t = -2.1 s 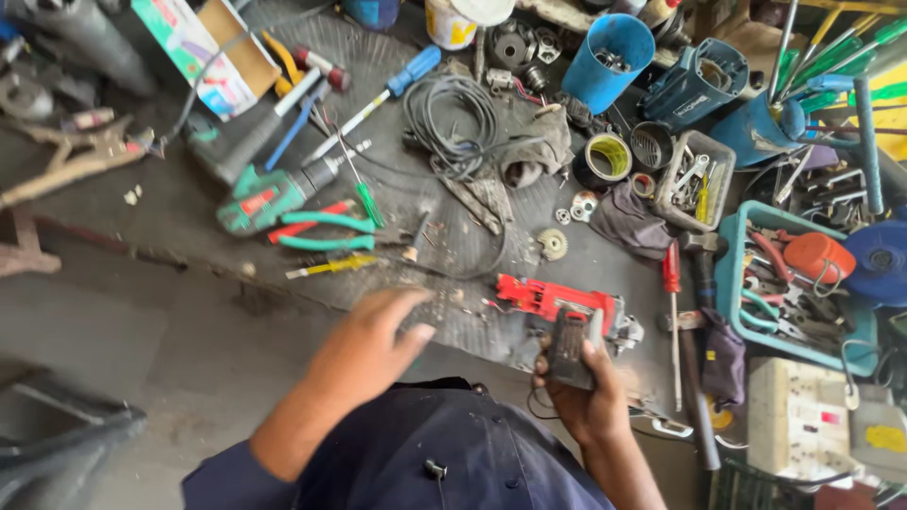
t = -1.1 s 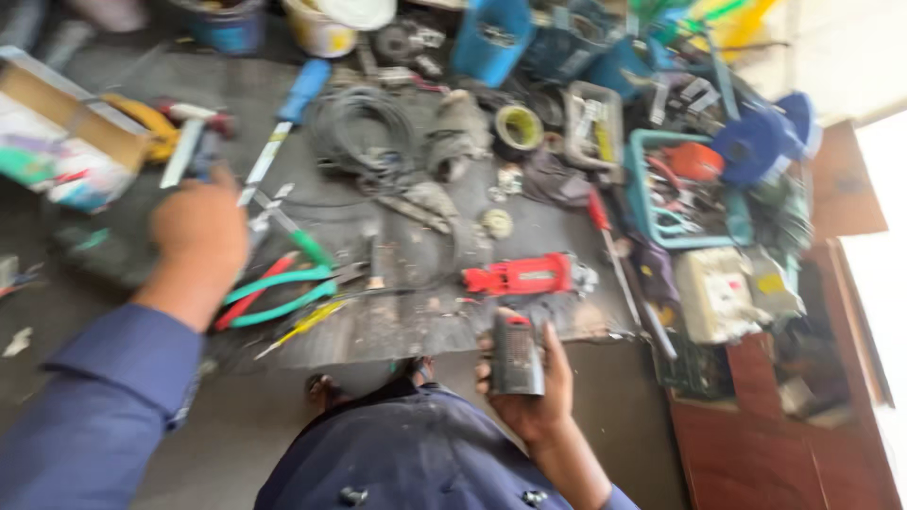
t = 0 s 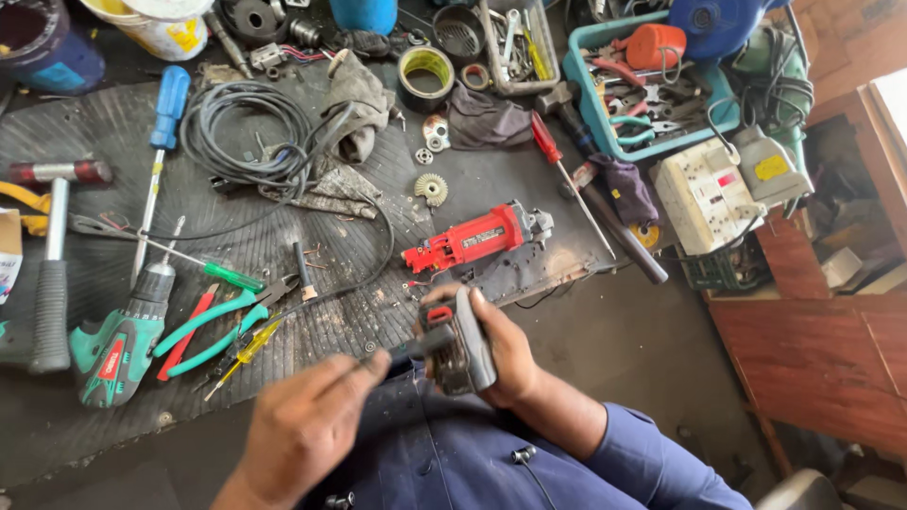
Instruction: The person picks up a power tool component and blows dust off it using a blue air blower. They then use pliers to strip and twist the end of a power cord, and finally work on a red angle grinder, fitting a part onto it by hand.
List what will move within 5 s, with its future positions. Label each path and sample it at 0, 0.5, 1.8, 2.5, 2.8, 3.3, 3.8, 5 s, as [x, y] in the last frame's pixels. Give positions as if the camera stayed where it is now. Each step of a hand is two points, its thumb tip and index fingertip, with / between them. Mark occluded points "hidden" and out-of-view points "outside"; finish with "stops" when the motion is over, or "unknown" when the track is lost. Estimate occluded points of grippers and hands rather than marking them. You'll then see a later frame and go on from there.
dark grey grinder rear housing with red switch: [458, 341] [460, 342] [478, 342] [504, 361] [512, 365] [500, 324] [544, 287] [541, 291]
thin blue-handled brush: [404, 350] [409, 352] [439, 356] [452, 386] [491, 404] [495, 380] [498, 356] [516, 379]
left hand: [366, 386]/[382, 360] [382, 376]/[403, 358] [389, 385]/[422, 354] [409, 418]/[445, 387] [421, 428]/[458, 401] [393, 374]/[423, 336] [468, 408]/[488, 350] [514, 385]/[516, 345]
right hand: [482, 291]/[429, 302] [480, 289]/[428, 298] [501, 307]/[462, 275] [518, 290]/[480, 320] [525, 292]/[488, 323] [535, 272]/[493, 280] [594, 250]/[558, 247] [570, 251]/[550, 248]

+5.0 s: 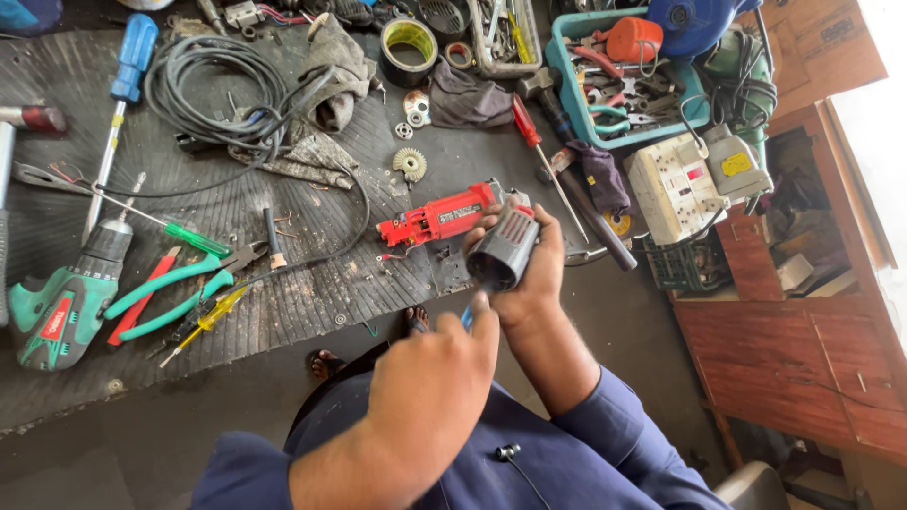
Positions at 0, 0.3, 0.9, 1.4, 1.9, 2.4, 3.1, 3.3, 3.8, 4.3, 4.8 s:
dark grey grinder rear housing with red switch: [505, 246] [536, 239] [602, 226] [652, 206] [671, 189] [616, 205] [623, 205] [623, 210] [652, 206] [641, 208] [717, 202]
thin blue-handled brush: [469, 312] [509, 290] [551, 287] [593, 266] [516, 233] [526, 260] [527, 251] [535, 241] [546, 262] [540, 274] [499, 180]
left hand: [470, 327]/[474, 289] [493, 336]/[504, 291] [540, 315]/[555, 277] [637, 305]/[642, 265] [615, 267]/[611, 234] [609, 283]/[614, 248] [616, 268]/[615, 236] [632, 265]/[629, 255] [648, 275]/[652, 232] [635, 285]/[639, 248] [580, 217]/[579, 194]
right hand: [535, 207]/[516, 203] [557, 202]/[528, 193] [632, 192]/[601, 179] [685, 187]/[663, 166] [717, 167]/[687, 158] [641, 165]/[614, 174] [640, 177]/[615, 183] [645, 176]/[619, 181] [677, 173]/[648, 176] [669, 172]/[648, 169] [753, 176]/[719, 166]

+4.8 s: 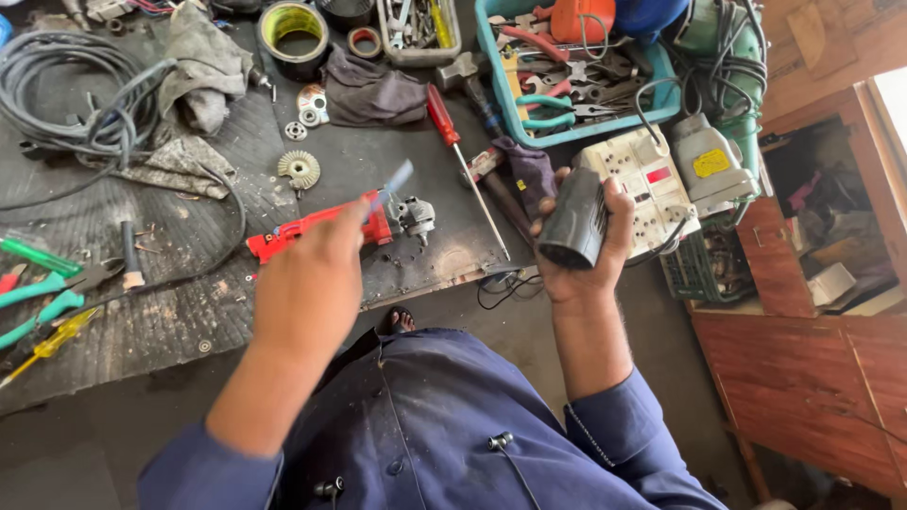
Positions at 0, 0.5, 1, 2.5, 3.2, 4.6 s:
dark grey grinder rear housing with red switch: [574, 220] [431, 290] [303, 336] outside outside outside
thin blue-handled brush: [393, 184] [363, 163] stops
blue air blower: [649, 13] [649, 13] [649, 13] outside outside outside
left hand: [356, 242]/[359, 210] [442, 298]/[435, 243] [303, 345]/[307, 297] outside outside outside
right hand: [616, 184]/[577, 169] [653, 167]/[702, 119] outside outside outside outside

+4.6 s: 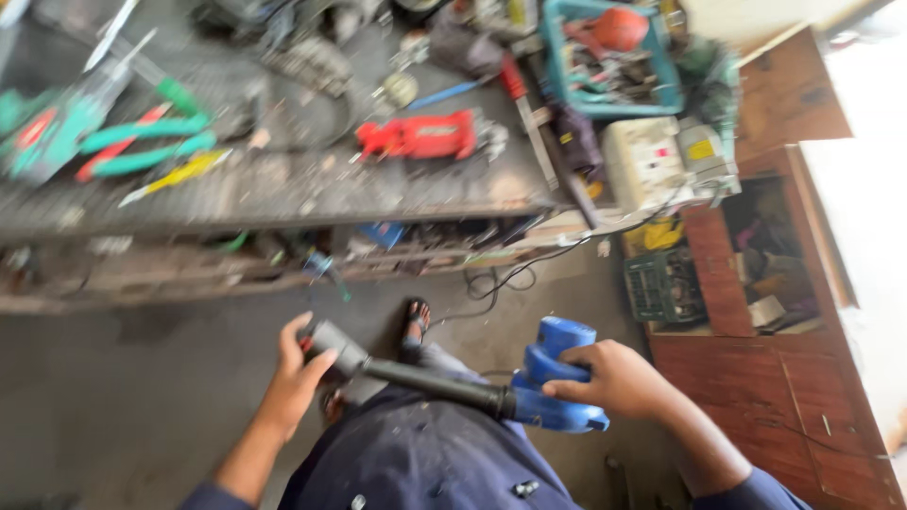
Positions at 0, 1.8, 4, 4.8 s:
dark grey grinder rear housing with red switch: [333, 350] [362, 177] hidden [339, 17]
blue air blower: [558, 380] outside stops
left hand: [341, 338]/[319, 296] [355, 159]/[344, 147] [316, 43]/[315, 39] [348, 28]/[348, 1]

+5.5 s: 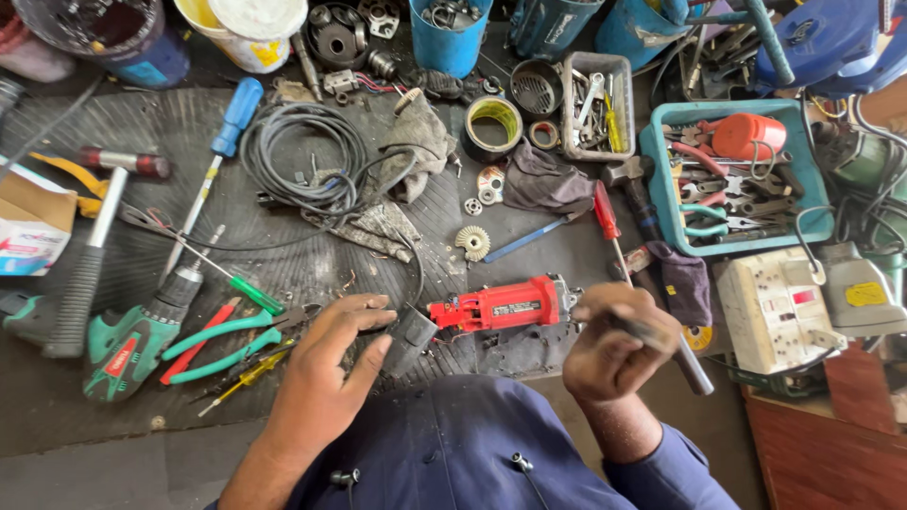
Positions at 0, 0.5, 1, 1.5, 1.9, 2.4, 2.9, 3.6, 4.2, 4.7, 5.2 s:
dark grey grinder rear housing with red switch: [405, 340] [405, 340] [405, 340] [413, 355] [431, 383] [459, 387] [461, 387] [456, 377] [447, 379] [469, 377] [448, 351]
black rubber cord sleeve: [638, 330] [553, 324] [517, 323] [366, 347] [338, 382] [450, 399] [452, 394] hidden hidden [411, 348] [394, 381]
left hand: [382, 344]/[384, 318] [381, 336]/[388, 323] [379, 348]/[387, 333] [357, 368]/[350, 343] [331, 389]/[314, 358] [444, 427]/[454, 405] [438, 426]/[449, 404] [433, 415]/[441, 391] [441, 403]/[441, 392] [398, 353]/[417, 330] [402, 398]/[394, 383]
right hand: [601, 334]/[601, 311] [561, 348]/[554, 381] [529, 361]/[527, 386] [431, 370]/[406, 309] [444, 415]/[431, 354] [460, 424]/[457, 360] [463, 424]/[455, 360] [459, 413]/[451, 353] [452, 413]/[443, 355] [469, 414]/[472, 345] [466, 376]/[475, 289]

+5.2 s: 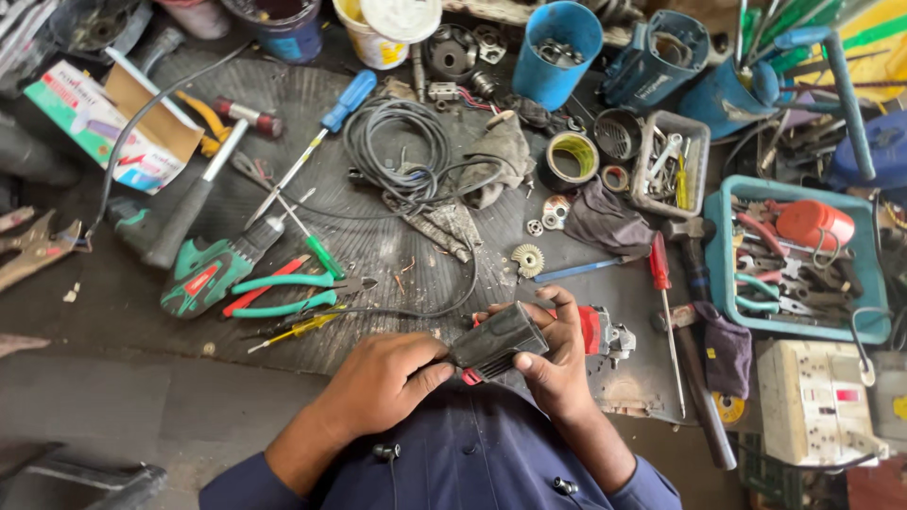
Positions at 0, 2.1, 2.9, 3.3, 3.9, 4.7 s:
dark grey grinder rear housing with red switch: [499, 341] [353, 240] stops
coiled grey power cord: [398, 150] outside [265, 149] [281, 153] stops
teal-handled cutting pliers: [298, 293] [298, 293] [302, 299] [266, 336] [277, 331] [274, 332]
left hand: [447, 373]/[440, 359] outside [226, 314]/[224, 278] [216, 343]/[225, 345] [224, 345]/[233, 327] [220, 350]/[229, 330]
right hand: [519, 363]/[537, 290] [530, 411]/[530, 378] [345, 352]/[339, 335] [300, 320]/[303, 320] [287, 328]/[291, 319] [280, 338]/[286, 325]

